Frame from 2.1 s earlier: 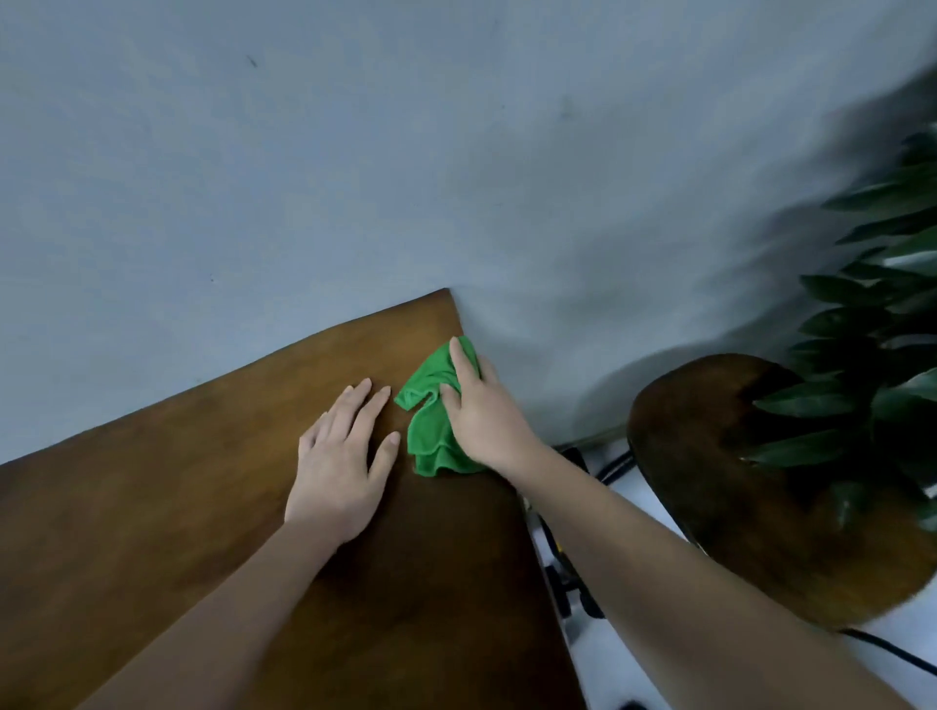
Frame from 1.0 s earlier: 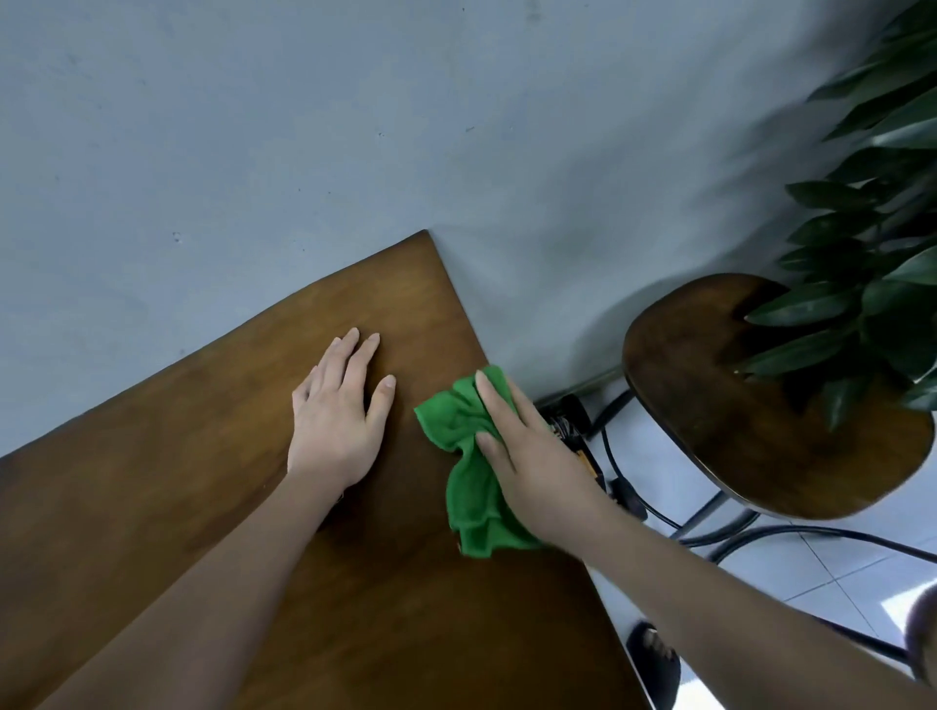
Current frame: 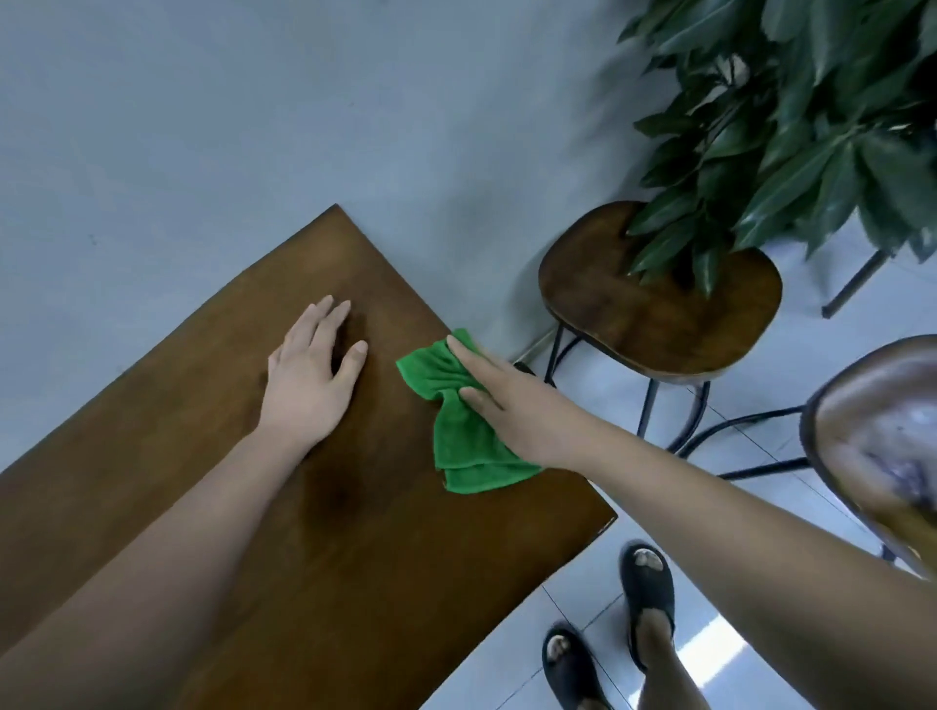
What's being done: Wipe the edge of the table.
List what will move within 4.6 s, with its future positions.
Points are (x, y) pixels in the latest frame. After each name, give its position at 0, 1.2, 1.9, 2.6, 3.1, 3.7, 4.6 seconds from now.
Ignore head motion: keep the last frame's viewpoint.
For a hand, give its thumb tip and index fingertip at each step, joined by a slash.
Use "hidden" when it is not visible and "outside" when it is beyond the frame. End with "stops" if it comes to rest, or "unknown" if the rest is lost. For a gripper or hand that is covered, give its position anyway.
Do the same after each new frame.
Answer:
green cleaning rag: (463, 413) (543, 494) (515, 593) outside (540, 532) outside outside
left hand: (361, 337)/(345, 302) (429, 436)/(418, 380) (431, 450)/(429, 388) (280, 706)/(315, 621) outside/(313, 631) (271, 704)/(313, 632) outside
right hand: (464, 386)/(452, 332) (555, 458)/(547, 410) (519, 578)/(608, 554) outside (556, 550)/(642, 532) outside outside

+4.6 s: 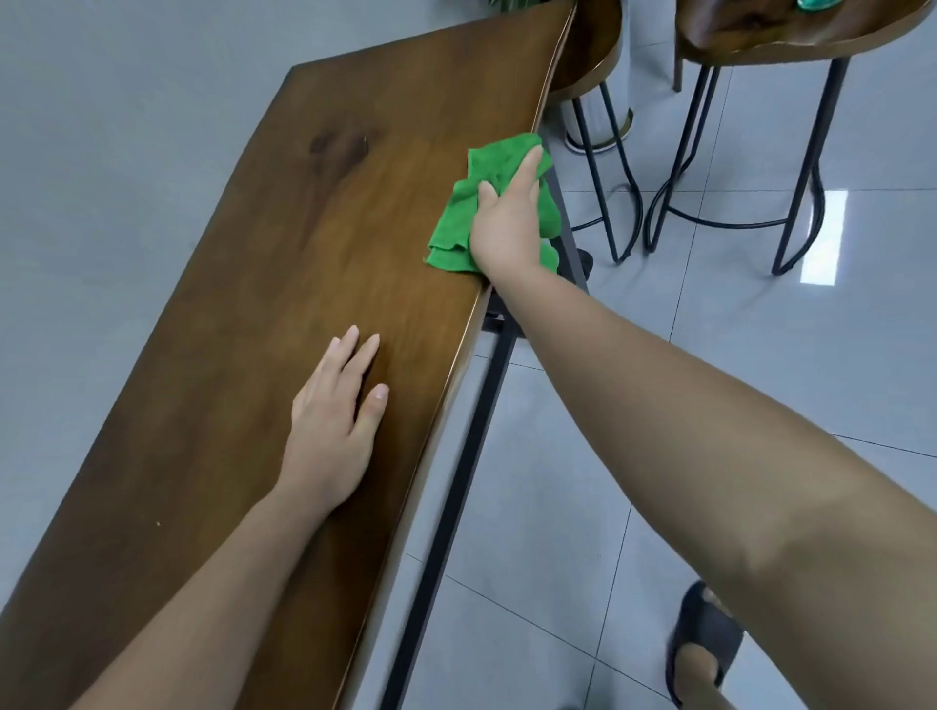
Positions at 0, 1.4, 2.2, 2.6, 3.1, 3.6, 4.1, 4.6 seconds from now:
green cleaning rag: (489, 202) (408, 417) outside (377, 552) outside outside outside outside
left hand: (379, 379)/(373, 335) (304, 574)/(308, 501) (305, 567)/(308, 500) (296, 607)/(296, 532) outside outside outside outside
right hand: (490, 183)/(544, 150) (411, 407)/(470, 367) outside/(352, 707) (360, 539)/(426, 491) outside outside outside outside

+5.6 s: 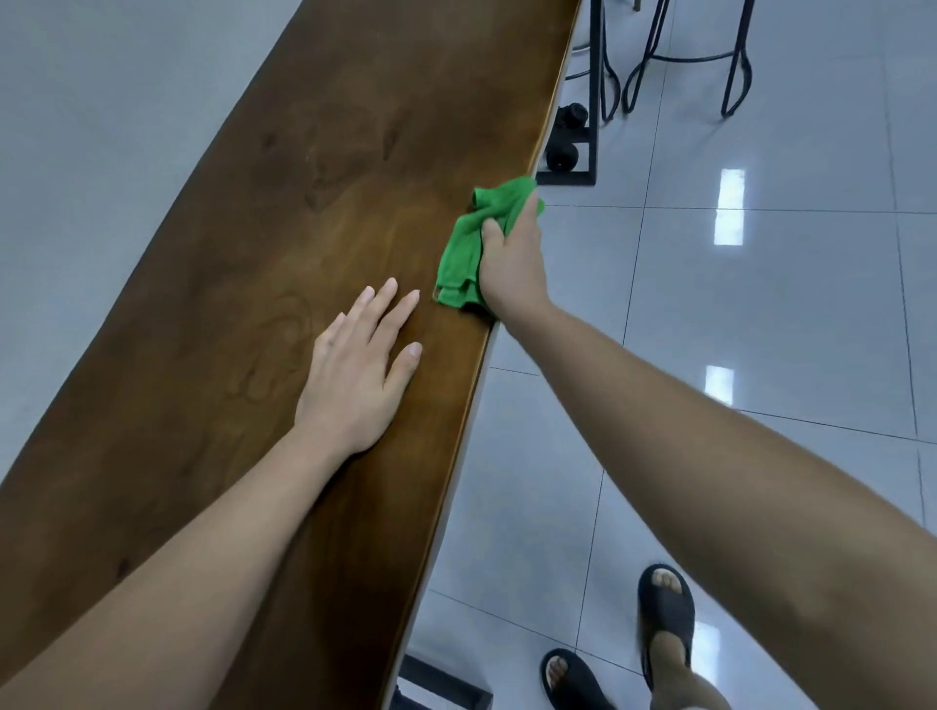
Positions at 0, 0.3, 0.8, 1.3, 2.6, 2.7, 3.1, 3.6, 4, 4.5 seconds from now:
green cleaning rag: (482, 242) (481, 240) (396, 561) (439, 389) outside (366, 644) (346, 705) outside outside outside
left hand: (414, 335)/(409, 288) (413, 337)/(407, 290) (408, 341)/(409, 295) (349, 492)/(349, 428) outside outside outside outside outside outside
right hand: (491, 221)/(532, 189) (493, 230)/(534, 200) (398, 550)/(467, 492) (448, 371)/(503, 329) outside/(416, 648) (353, 647)/(439, 576) outside/(420, 643) outside outside outside

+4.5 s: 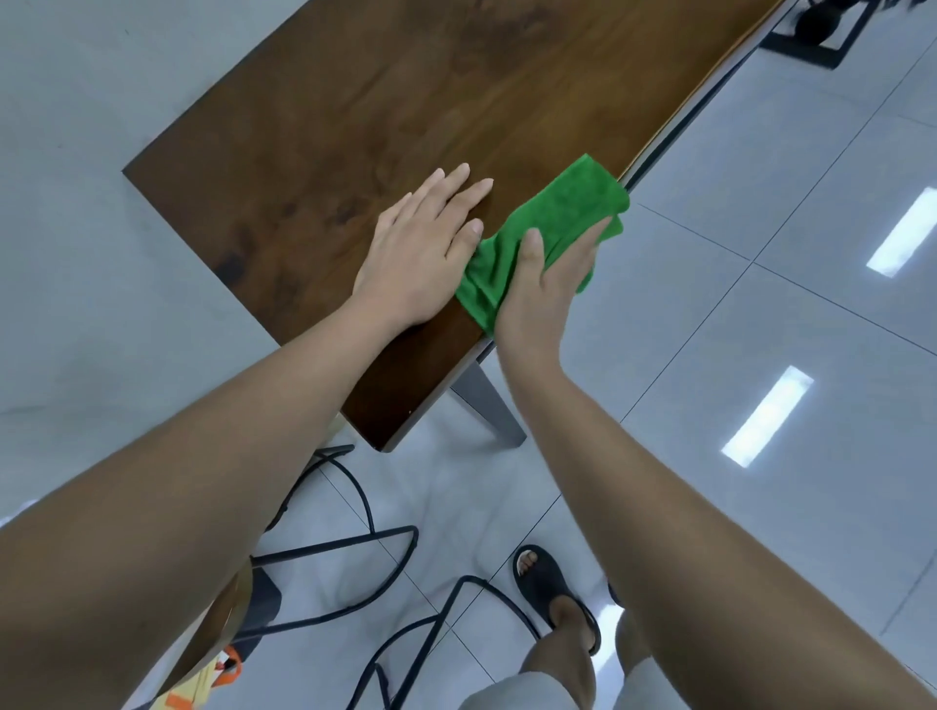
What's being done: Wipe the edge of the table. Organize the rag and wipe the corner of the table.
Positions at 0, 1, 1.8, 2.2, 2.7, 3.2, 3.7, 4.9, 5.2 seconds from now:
green cleaning rag: (540, 239) (515, 261) (483, 131) (277, 243) (105, 279) (115, 198) (178, 180) (283, 277) (331, 322)
left hand: (474, 215)/(485, 176) (470, 219)/(475, 191) (445, 159)/(433, 141) (226, 203)/(265, 240) outside/(7, 229) (87, 159)/(55, 125) (157, 167)/(122, 157) (262, 251)/(208, 259) (303, 292)/(249, 310)
right hand: (539, 238)/(607, 222) (529, 245)/(595, 233) (472, 55)/(432, 79) (199, 184)/(167, 179) outside (159, 105)/(158, 107) (203, 122)/(187, 108) (244, 172)/(234, 150) (257, 187)/(242, 159)

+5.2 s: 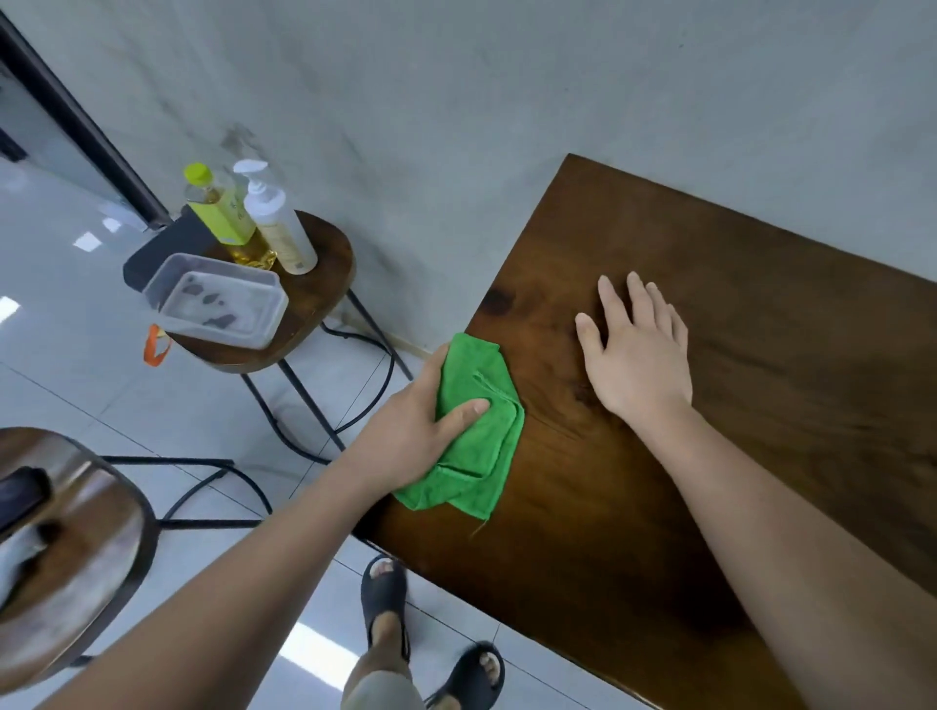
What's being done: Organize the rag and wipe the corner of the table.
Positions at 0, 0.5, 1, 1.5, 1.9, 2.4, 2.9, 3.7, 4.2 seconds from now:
green cleaning rag: (468, 426) (519, 328) (437, 490) (482, 407) (553, 263) (579, 211) (573, 268) (629, 278) (695, 244)
left hand: (486, 397)/(460, 340) (534, 302)/(497, 274) (451, 462)/(427, 392) (498, 365)/(472, 326) (569, 230)/(533, 222) (592, 183)/(552, 172) (624, 254)/(594, 211) (631, 280)/(614, 234) (693, 245)/(679, 204)
right hand: (581, 308)/(610, 272) (581, 311)/(607, 277) (579, 312)/(606, 279) (579, 310)/(606, 275) (585, 307)/(609, 273) (588, 305)/(609, 275) (627, 318)/(638, 275) (666, 306)/(670, 271) (731, 273)/(754, 243)

